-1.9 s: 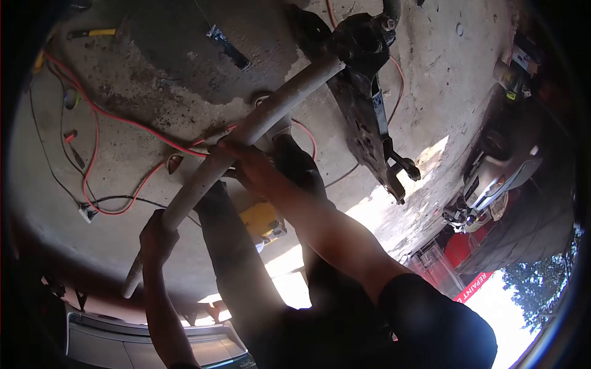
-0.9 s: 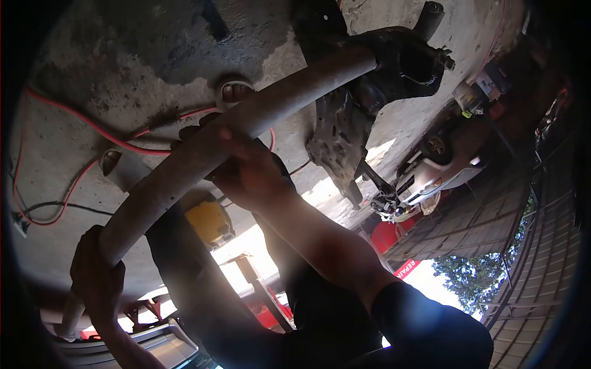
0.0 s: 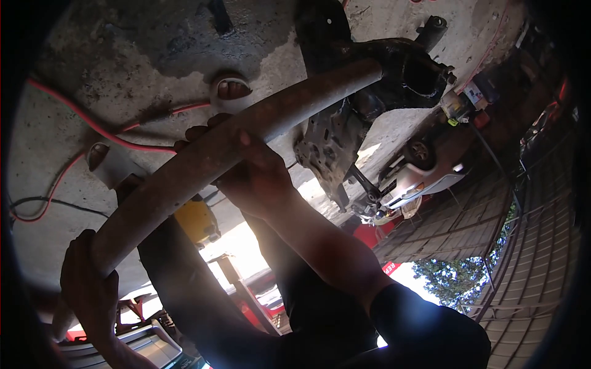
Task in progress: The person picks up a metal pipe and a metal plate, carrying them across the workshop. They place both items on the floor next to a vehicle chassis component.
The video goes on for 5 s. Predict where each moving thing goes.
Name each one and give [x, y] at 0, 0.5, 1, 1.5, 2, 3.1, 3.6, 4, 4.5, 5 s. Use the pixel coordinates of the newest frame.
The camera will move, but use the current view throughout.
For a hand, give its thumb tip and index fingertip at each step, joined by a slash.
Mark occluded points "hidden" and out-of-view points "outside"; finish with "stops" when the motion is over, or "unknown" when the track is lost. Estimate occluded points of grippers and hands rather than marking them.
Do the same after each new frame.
long metal pipe: [189, 172] [208, 155] [225, 122] [204, 110] [168, 157] [165, 144] [168, 134] [167, 142] [169, 144] [166, 195]
black vehicle subframe: [349, 111] [349, 111] [349, 111] [349, 111] [337, 95] [328, 97] [331, 97] [331, 98] [326, 98] [326, 100]
left hand: [98, 270]/[88, 235] [104, 268]/[93, 234] [118, 264]/[101, 235] [119, 266]/[98, 234] [142, 305]/[117, 280] [136, 310]/[111, 286] [128, 293]/[104, 266] [128, 289]/[104, 261] [136, 303]/[109, 276] [179, 327]/[148, 311]
right hand: [246, 136]/[211, 121] [239, 140]/[213, 129] [253, 130]/[220, 132] [231, 135]/[200, 132] [372, 141]/[376, 137] [349, 152]/[366, 144] [349, 152]/[366, 144] [349, 151]/[366, 144] [348, 153]/[365, 144] [351, 155]/[365, 145]

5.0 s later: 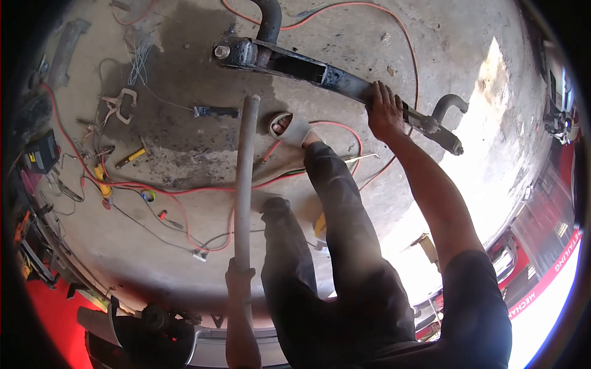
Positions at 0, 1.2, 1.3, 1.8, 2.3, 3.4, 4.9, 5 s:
long metal pipe: [243, 208] [263, 225] [264, 224] [259, 221] [252, 220] [269, 206] stops
left hand: [252, 270]/[240, 261] [280, 272]/[269, 261] [282, 271]/[270, 261] [274, 270]/[259, 261] [267, 270]/[249, 255] [289, 270]/[272, 255] [290, 267]/[279, 249] [290, 266]/[278, 248]
right hand: [370, 105]/[378, 82] [365, 104]/[364, 92] [362, 104]/[367, 91] [356, 99]/[367, 78] [357, 97]/[369, 76] [356, 100]/[366, 73] [353, 104]/[363, 76] [352, 106]/[360, 76]

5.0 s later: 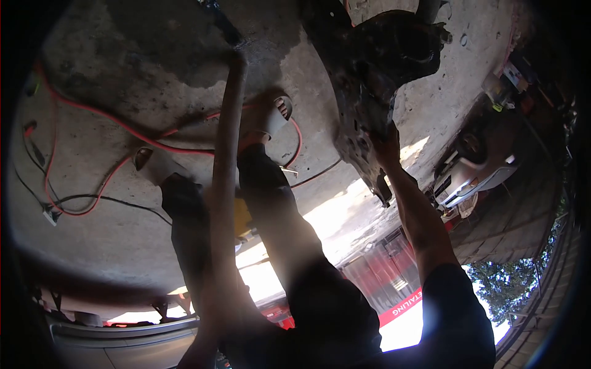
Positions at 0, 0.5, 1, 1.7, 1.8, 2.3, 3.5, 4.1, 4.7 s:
long metal pipe: [223, 184] [224, 192] [232, 172] [249, 182] [245, 185] [245, 204] [301, 199] [269, 202] [229, 200]
black vehicle subframe: [367, 85] [376, 82] [380, 76] [388, 75] stops
left hand: [245, 289]/[220, 260] [248, 295]/[212, 261] [257, 298]/[227, 257] [269, 298]/[222, 263] [261, 299]/[215, 263] [259, 329]/[219, 293] [313, 328]/[276, 302] [283, 329]/[243, 302] [246, 315]/[209, 301]
right hand: [367, 133]/[389, 117] [385, 125]/[403, 109] [405, 89]/[412, 84] [335, 183]/[347, 165] [318, 214]/[326, 198] [307, 284]/[312, 255] [340, 253]/[339, 230] [331, 259]/[333, 238] [310, 266]/[318, 243]

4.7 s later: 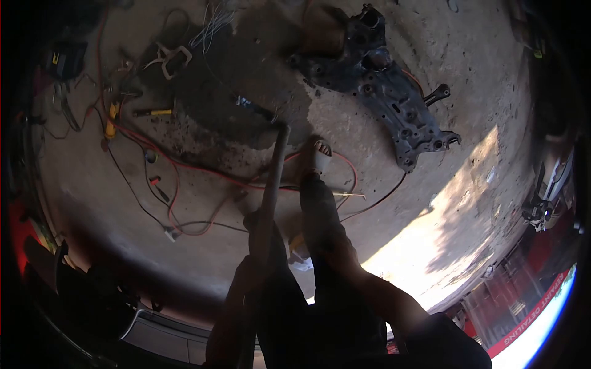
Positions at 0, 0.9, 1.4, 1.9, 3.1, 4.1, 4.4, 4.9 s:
long metal pipe: [268, 203] [237, 124] [243, 68] [244, 62] [261, 60] [241, 83] stops
left hand: [272, 271]/[255, 261] [242, 205]/[222, 190] [212, 116]/[201, 100] [200, 101]/[196, 87] [226, 116]/[221, 105] [280, 203]/[279, 190] [274, 193]/[272, 180] [136, 164]/[134, 152]
right hand: [323, 247]/[331, 231] [351, 228]/[361, 210] [307, 218]/[322, 210] [289, 228]/[300, 229] [257, 252]/[266, 255] [311, 246]/[315, 246] [303, 263]/[308, 263] [314, 269]/[326, 268]

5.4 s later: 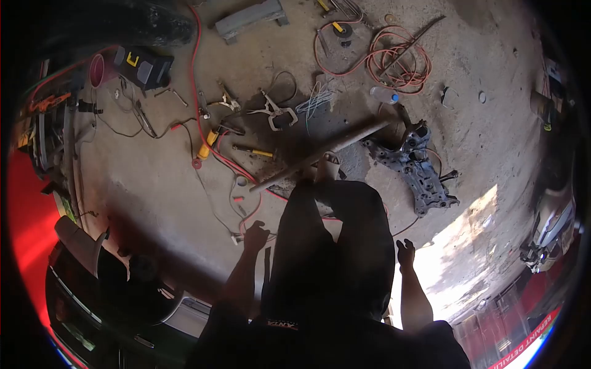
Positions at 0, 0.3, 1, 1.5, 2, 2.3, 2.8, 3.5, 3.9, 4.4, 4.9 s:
grey metal plate with short legs: [249, 18] [249, 18] [249, 18] [261, 17] [256, 23] [168, 129] [216, 237] [256, 290] [296, 290] [341, 225] [338, 183]
left hand: [268, 232]/[263, 225] [254, 185]/[244, 178] [242, 21]/[239, 5] [249, 24]/[249, 6] [238, 35]/[245, 9] [171, 143]/[153, 127] [226, 249]/[203, 235] [266, 303]/[247, 295] [307, 302]/[294, 290] [346, 228]/[354, 214] [343, 198]/[349, 191]
right hand: [396, 242]/[404, 239] [395, 204]/[404, 201] [312, 265]/[316, 272] [261, 251]/[259, 263] [268, 289]/[266, 295] [362, 264]/[362, 266] [353, 299]/[353, 301] [371, 298]/[371, 298] [430, 278]/[429, 277] [462, 239]/[464, 236] [445, 128]/[447, 124]

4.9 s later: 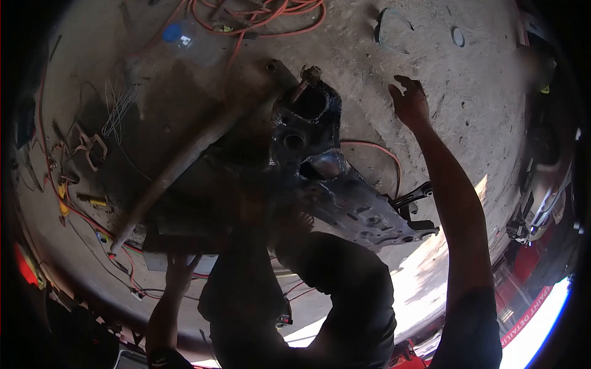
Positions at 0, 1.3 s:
left hand: [190, 268]/[198, 255] [180, 246]/[177, 230]
right hand: [392, 88]/[397, 78] [455, 207]/[456, 187]

